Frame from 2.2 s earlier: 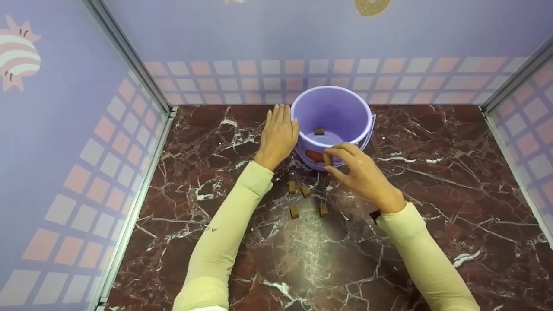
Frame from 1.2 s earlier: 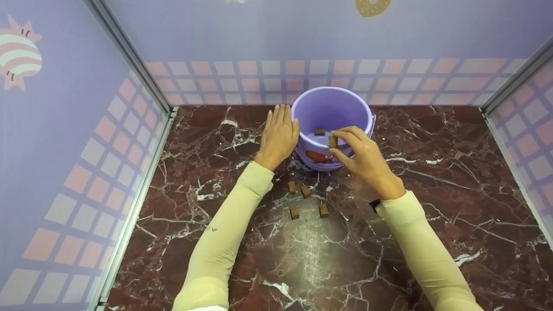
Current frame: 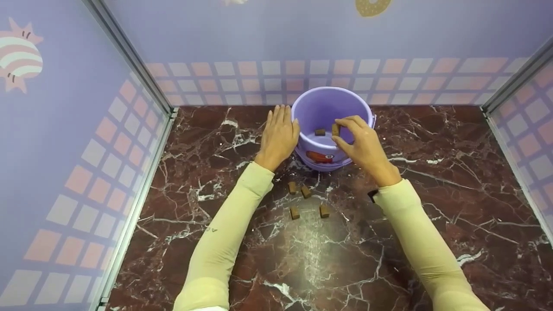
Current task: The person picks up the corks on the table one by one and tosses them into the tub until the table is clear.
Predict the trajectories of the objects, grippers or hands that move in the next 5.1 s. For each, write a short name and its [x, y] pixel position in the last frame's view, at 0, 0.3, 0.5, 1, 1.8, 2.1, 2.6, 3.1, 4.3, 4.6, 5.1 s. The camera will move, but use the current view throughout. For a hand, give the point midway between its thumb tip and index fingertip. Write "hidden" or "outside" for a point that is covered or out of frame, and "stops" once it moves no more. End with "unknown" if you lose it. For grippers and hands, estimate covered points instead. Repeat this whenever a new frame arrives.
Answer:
right hand: [332, 127] [331, 126] [330, 127] [329, 126] [345, 116] [355, 112] [361, 109] [362, 110] unknown

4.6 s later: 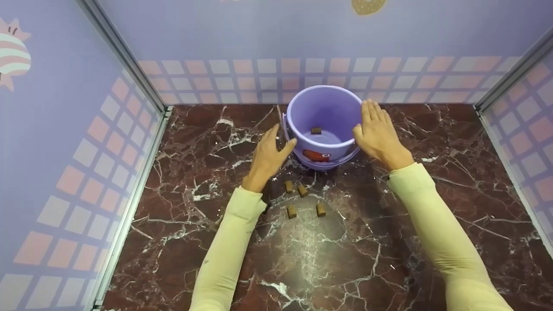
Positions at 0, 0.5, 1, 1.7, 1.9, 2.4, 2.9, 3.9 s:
left hand: [283, 128] [286, 153] [285, 167] [286, 178] [286, 180] stops

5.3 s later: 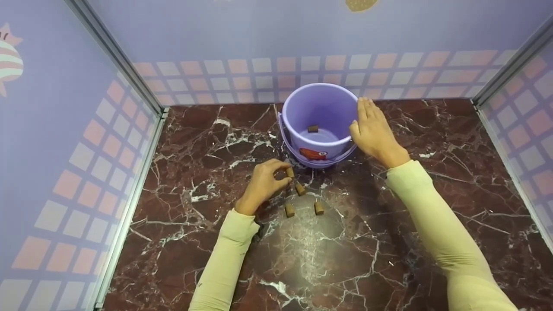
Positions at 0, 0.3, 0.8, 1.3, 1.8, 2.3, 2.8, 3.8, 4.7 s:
small brown cork: [289, 172] [289, 167] [290, 156] [297, 144] [298, 141] [300, 136] [302, 134] [305, 129] [306, 123]
left hand: [287, 169] [287, 164] [288, 152] [294, 141] [295, 137] [297, 133] [299, 132] [303, 126] [303, 120]

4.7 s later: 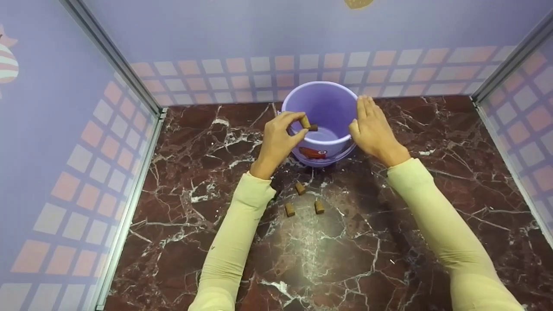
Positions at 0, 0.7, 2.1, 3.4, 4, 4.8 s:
left hand: [303, 119] [304, 118] [306, 116] [306, 116] [302, 116] [289, 130]

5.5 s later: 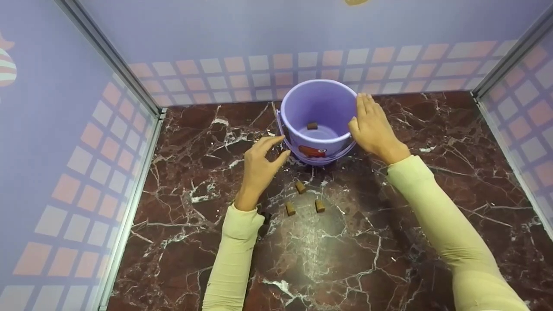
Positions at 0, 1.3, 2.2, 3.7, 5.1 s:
left hand: [284, 140] [278, 165] [279, 173] [286, 191] [290, 200]

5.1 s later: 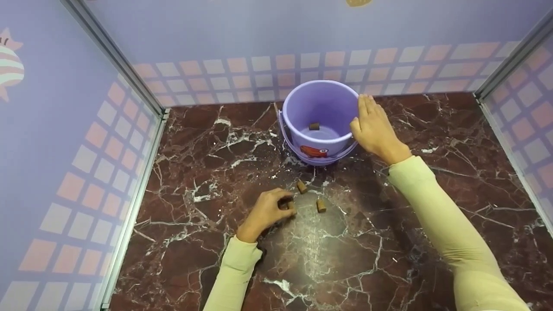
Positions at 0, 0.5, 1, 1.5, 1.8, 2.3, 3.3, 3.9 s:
small brown cork: [292, 207] [292, 206] [292, 206] [292, 205] [292, 204] [294, 201] [295, 196] [295, 194]

